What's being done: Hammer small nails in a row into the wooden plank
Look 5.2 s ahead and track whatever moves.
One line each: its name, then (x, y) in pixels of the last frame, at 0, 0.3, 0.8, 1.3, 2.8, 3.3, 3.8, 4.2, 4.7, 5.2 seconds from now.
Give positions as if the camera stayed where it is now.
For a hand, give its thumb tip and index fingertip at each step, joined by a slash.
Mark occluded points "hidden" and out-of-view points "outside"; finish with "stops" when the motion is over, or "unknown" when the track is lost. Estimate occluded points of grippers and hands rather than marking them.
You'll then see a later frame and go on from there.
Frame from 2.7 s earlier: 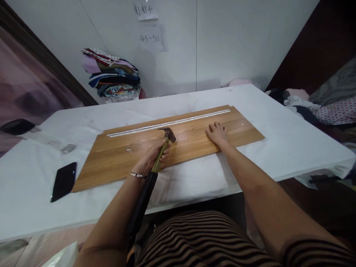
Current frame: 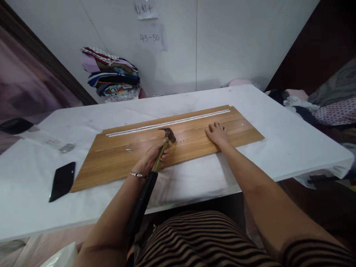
claw hammer with yellow-green and black handle: (154, 171) (156, 170) (173, 162) (193, 164) (197, 168) (204, 166) (208, 154) (209, 148) stops
small metal nail: hidden hidden hidden hidden hidden hidden hidden hidden (168, 140) (177, 139)
left hand: (168, 140)/(169, 146) (169, 139)/(170, 145) (173, 132)/(174, 137) (180, 137)/(183, 143) (130, 146)/(132, 147) (129, 147)/(132, 147) (129, 147)/(131, 147) (127, 146)/(129, 147) (165, 141)/(168, 141) (175, 141)/(177, 142)
right hand: (207, 129)/(208, 127) (207, 130)/(208, 127) (190, 141)/(188, 144) (172, 154)/(179, 153) (179, 154)/(186, 152) (188, 151)/(193, 149) (195, 143)/(198, 141) (199, 137)/(200, 135) stops

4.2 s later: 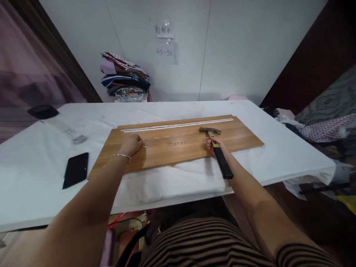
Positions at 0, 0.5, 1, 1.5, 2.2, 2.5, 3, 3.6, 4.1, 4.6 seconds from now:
claw hammer with yellow-green and black handle: (217, 149) (216, 149) (215, 150) (214, 150) (214, 150) (217, 150) (215, 157) (208, 163) stops
small metal nail: hidden (181, 138) (188, 138) (189, 139) (189, 139) (190, 140) (187, 141) (187, 141) hidden hidden
left hand: (141, 142)/(141, 143) (177, 140)/(180, 140) (186, 141)/(186, 142) (186, 140)/(186, 141) (187, 140)/(188, 142) (187, 141)/(188, 142) (161, 140)/(162, 140) (163, 141)/(163, 143) stops
right hand: (208, 138)/(209, 137) (209, 137)/(209, 137) (208, 138)/(208, 137) (208, 138)/(208, 136) (207, 137)/(208, 137) (208, 137)/(208, 138) (204, 146)/(201, 142) (194, 153)/(197, 151) stops

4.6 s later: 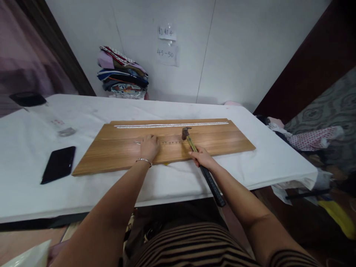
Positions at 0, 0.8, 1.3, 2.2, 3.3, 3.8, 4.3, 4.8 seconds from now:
claw hammer with yellow-green and black handle: (200, 163) (200, 164) (199, 164) (202, 162) (211, 150) (211, 153) stops
left hand: (157, 140)/(158, 142) (157, 140)/(157, 142) (157, 140)/(157, 141) (157, 140)/(157, 141) (156, 140)/(156, 141) (183, 118)/(181, 118) (190, 123)/(186, 124) unknown
right hand: (187, 153)/(190, 152) (187, 153)/(191, 154) (185, 153)/(191, 153) (188, 149)/(193, 151) (203, 139)/(201, 139) (205, 139)/(202, 139) (206, 138)/(203, 138) (203, 141)/(202, 141)

